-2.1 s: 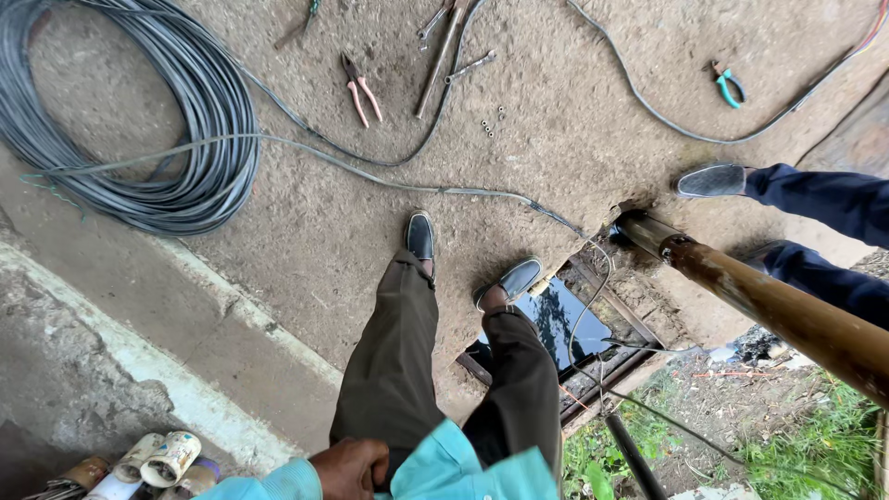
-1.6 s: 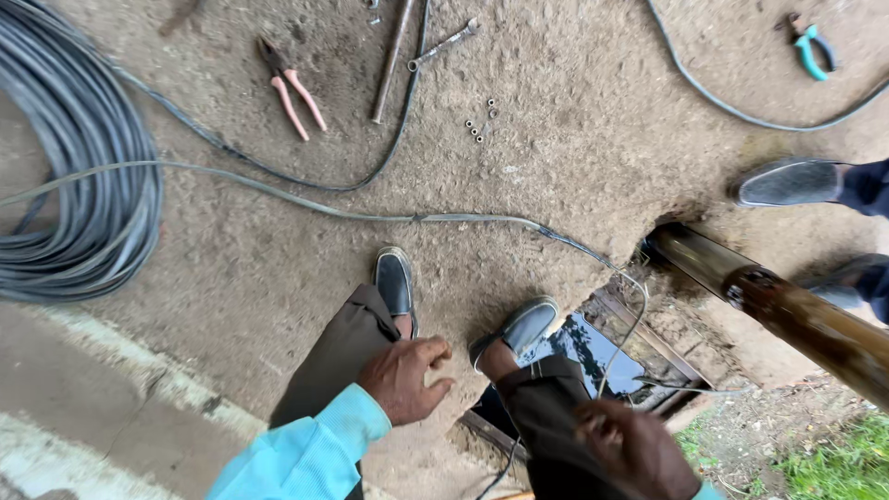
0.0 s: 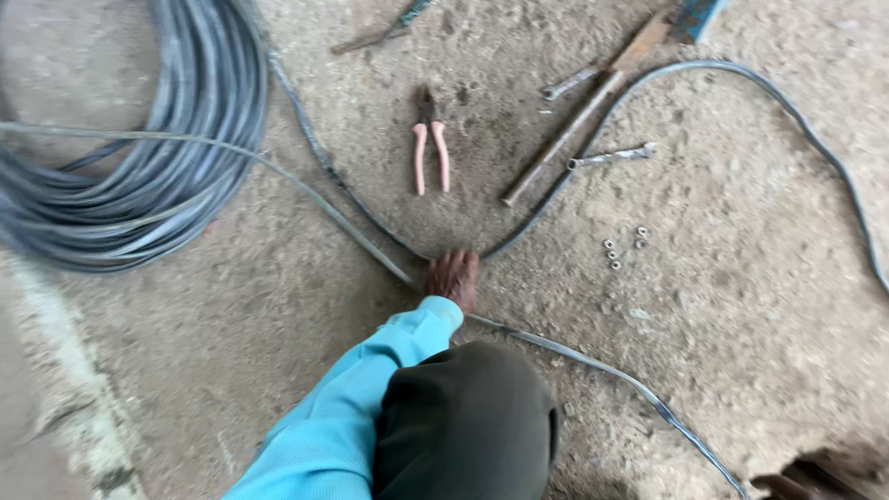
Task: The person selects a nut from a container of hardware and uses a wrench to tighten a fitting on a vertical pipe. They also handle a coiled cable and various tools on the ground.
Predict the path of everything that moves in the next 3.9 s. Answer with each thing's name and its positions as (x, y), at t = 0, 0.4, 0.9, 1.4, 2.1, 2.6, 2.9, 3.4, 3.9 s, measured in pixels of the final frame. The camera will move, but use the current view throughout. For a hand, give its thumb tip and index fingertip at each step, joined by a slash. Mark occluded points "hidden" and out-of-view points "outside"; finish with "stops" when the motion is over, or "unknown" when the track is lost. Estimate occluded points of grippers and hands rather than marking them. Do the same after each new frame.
dark grey cable length: (456, 264) (460, 256) (433, 140) (489, 209) (448, 235) stops
bunch of small steel nuts: (613, 254) (613, 254) (613, 254) (613, 254) hidden hidden hidden hidden (541, 261)
left hand: (468, 277)/(471, 260) (480, 259)/(472, 256) (440, 133)/(438, 137) (501, 203)/(519, 174) (565, 259)/(577, 261) (525, 266)/(536, 266) (507, 265)/(521, 261) (486, 276)/(498, 270) (496, 241)/(507, 234)
right hand: (739, 493)/(741, 463) outside/(761, 481) outside/(752, 475) outside/(755, 491) outside outside outside outside outside

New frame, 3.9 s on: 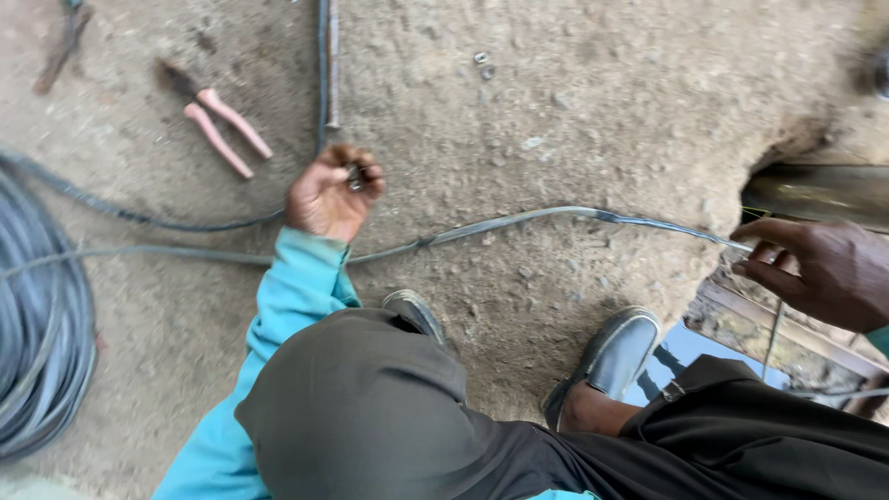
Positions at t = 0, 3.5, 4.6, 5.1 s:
bunch of small steel nuts: (354, 175) hidden hidden (667, 304)
left hand: (341, 173)/(345, 158) (460, 164)/(467, 160) (565, 185)/(566, 176) (497, 208)/(501, 179)
right hand: (739, 271)/(739, 245) (719, 213)/(725, 205) (626, 253)/(607, 246) (656, 299)/(655, 286)

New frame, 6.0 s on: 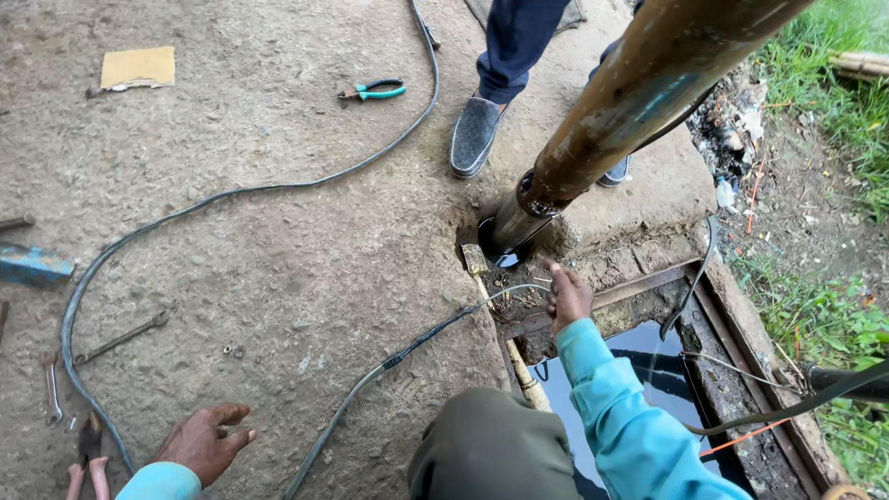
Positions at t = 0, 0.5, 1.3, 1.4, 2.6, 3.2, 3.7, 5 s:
small steel ring washer: (239, 353) (239, 353) (239, 353) (239, 353) (239, 353) hidden hidden (384, 342)
left hand: (250, 434)/(244, 413) (242, 394)/(235, 374) (240, 401)/(233, 376) (254, 401)/(247, 377) (70, 448)/(64, 442) (268, 364)/(276, 351) (306, 326)/(315, 321) (349, 377)/(345, 350)
right hand: (554, 267)/(546, 265) (549, 236)/(559, 223) (553, 231)/(553, 208) (553, 233)/(554, 213) (377, 270)/(370, 281) (538, 357)/(544, 372) (485, 346)/(480, 348) (383, 337)/(373, 350)

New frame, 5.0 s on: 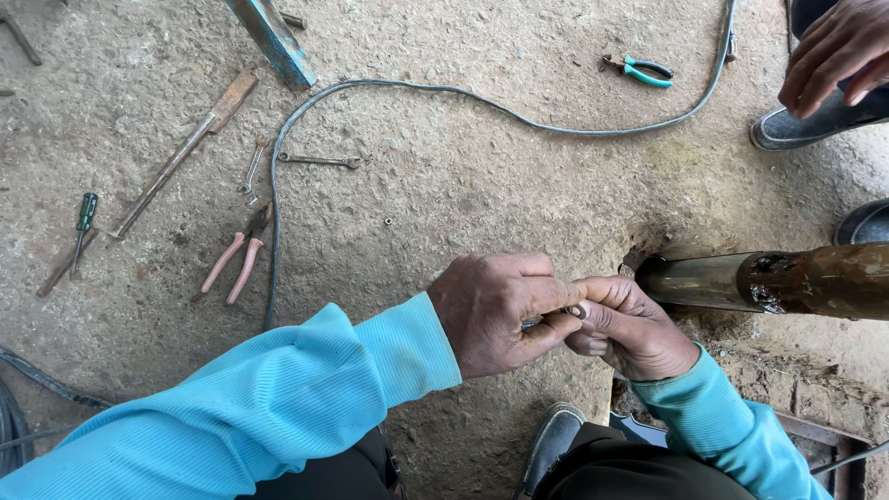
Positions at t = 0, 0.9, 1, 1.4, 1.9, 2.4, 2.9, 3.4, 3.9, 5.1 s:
small steel ring washer: (575, 310) (550, 298) (593, 307) (733, 321) (735, 306) (742, 313) (745, 305) (746, 303) hidden hidden
left hand: (569, 324)/(579, 298) (526, 298)/(552, 270) (494, 295)/(518, 267) (466, 287)/(470, 259) (468, 286)/(468, 261) (468, 285)/(467, 261) (463, 284)/(462, 259) (464, 282)/(462, 257) (476, 272)/(477, 250) (463, 301)/(467, 301)
right hand: (584, 305)/(562, 310) (580, 305)/(569, 302) (618, 316)/(609, 316) (741, 332)/(740, 340) (740, 312)/(742, 326) (742, 317)/(744, 326) (740, 310)/(767, 310) (744, 307)/(760, 304) (763, 312)/(765, 319) (473, 318)/(471, 311)

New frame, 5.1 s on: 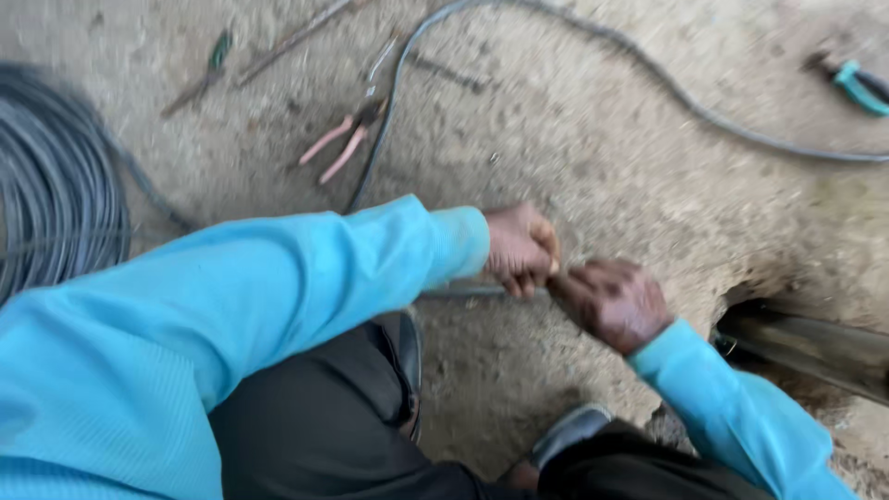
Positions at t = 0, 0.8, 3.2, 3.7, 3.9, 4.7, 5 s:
light grey cable with taped splice: (444, 292) (414, 284) hidden hidden hidden hidden hidden
left hand: (550, 266)/(552, 267) (316, 298)/(316, 286) outside outside outside outside outside
right hand: (555, 287)/(556, 279) (522, 307)/(519, 307) unknown

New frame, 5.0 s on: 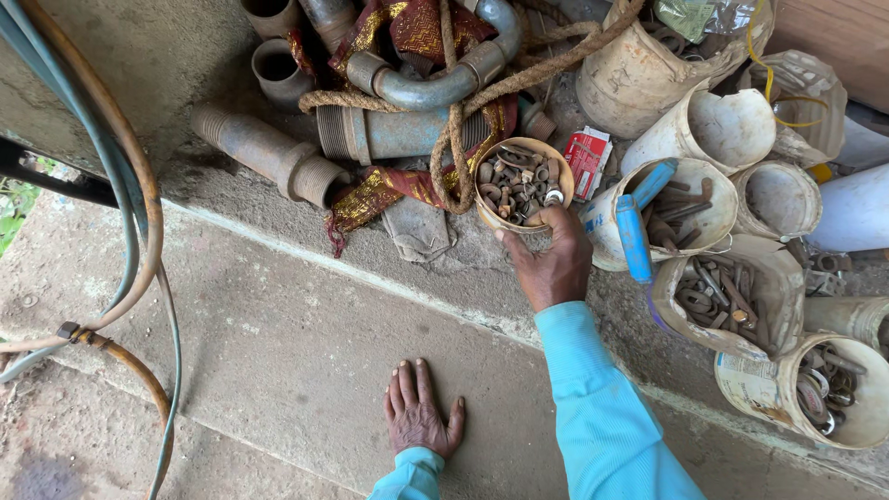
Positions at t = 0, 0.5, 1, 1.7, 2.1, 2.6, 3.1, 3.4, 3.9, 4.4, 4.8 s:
small round yellow hardware container: (524, 186) (550, 367) outside outside outside outside outside outside outside outside outside
heap of rusty nuts and washers: (521, 183) (550, 365) outside outside outside outside outside outside outside stops
left hand: (458, 399)/(416, 361) (455, 398)/(412, 358) (441, 380)/(391, 336) outside outside outside outside outside outside outside outside
right hand: (501, 236)/(535, 226) (555, 413)/(584, 412) outside outside outside outside outside outside outside outside outside

